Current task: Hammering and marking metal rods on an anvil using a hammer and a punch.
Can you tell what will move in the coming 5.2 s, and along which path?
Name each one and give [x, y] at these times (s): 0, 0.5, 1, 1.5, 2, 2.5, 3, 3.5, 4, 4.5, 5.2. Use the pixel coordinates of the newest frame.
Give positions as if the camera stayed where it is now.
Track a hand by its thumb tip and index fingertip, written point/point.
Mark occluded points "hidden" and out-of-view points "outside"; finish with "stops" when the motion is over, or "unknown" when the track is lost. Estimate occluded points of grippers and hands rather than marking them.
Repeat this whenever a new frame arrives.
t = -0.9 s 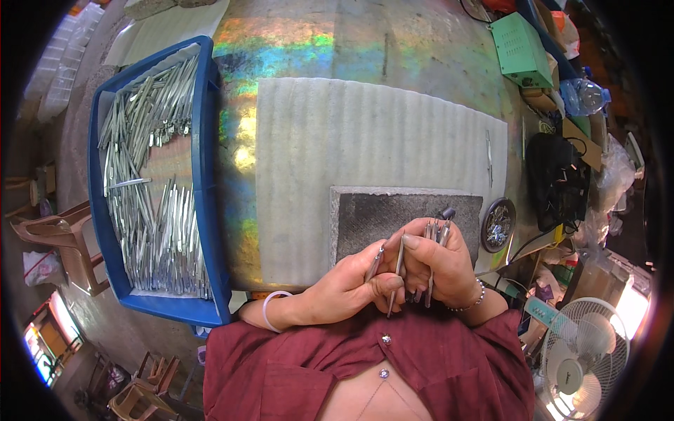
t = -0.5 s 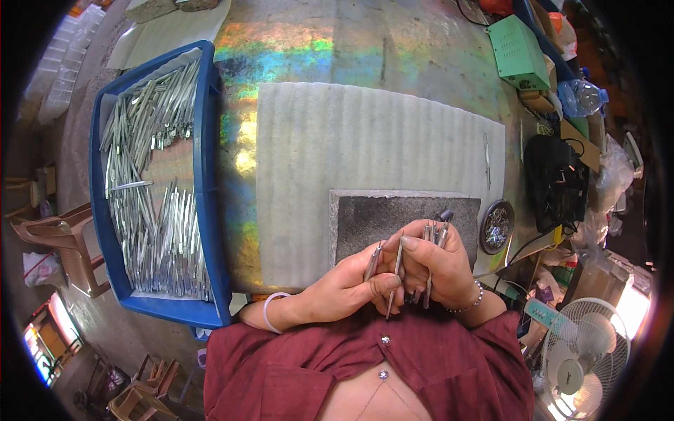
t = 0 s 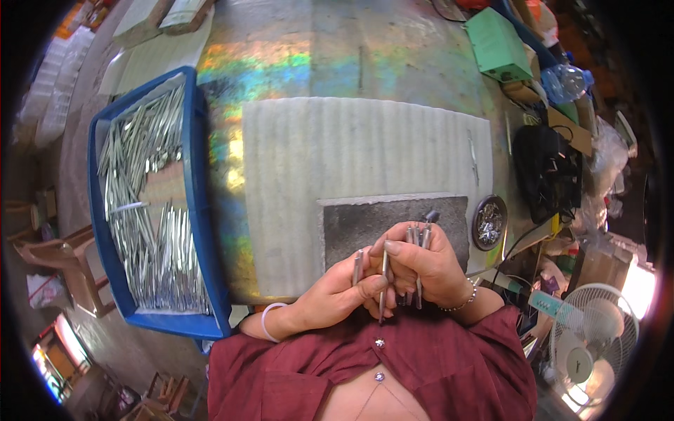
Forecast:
bundle of metal rods: [417, 267] [540, 156] [543, 154] [468, 279] [387, 310] [380, 322] [391, 316] [389, 302] [384, 311] [376, 316] [367, 323]
single slim metal rod: [383, 282] [522, 160] [507, 135] stops
tweezer-like metal rod: [357, 269] [342, 273] [345, 279] [351, 295] [336, 315] [342, 322] [350, 320] [358, 308] [352, 317] [340, 324] [331, 325]
left hand: [383, 277]/[398, 262] [361, 262]/[378, 260] [365, 269]/[381, 267] [376, 283]/[396, 273] [356, 315]/[369, 269] [369, 339]/[381, 303] [378, 330]/[393, 307] [369, 307]/[395, 313] [361, 320]/[383, 312] [353, 322]/[383, 314] [343, 317]/[375, 311]
right hand: [394, 239]/[380, 249] [532, 135]/[528, 142] [539, 136]/[535, 141] [447, 264]/[436, 268] [379, 284]/[368, 288] [368, 305]/[358, 295] [370, 326]/[356, 287] [373, 299]/[358, 290] [369, 301]/[361, 287] [360, 306]/[357, 293] [355, 312]/[351, 304]

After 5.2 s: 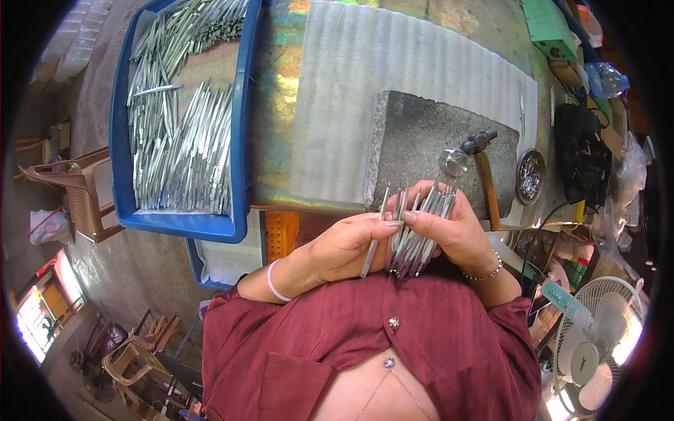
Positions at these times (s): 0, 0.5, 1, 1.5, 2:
tweezer-like metal rod: [375, 232] [369, 234] [376, 239] [387, 235] [390, 228]
left hand: [393, 221]/[427, 223] [385, 224]/[421, 217] [395, 233]/[422, 224] [417, 248]/[435, 250] [418, 257]/[435, 242]
right hand: [409, 214]/[404, 206] [400, 217]/[399, 209] [400, 219]/[391, 183] [416, 216]/[404, 182] [401, 222]/[399, 161]

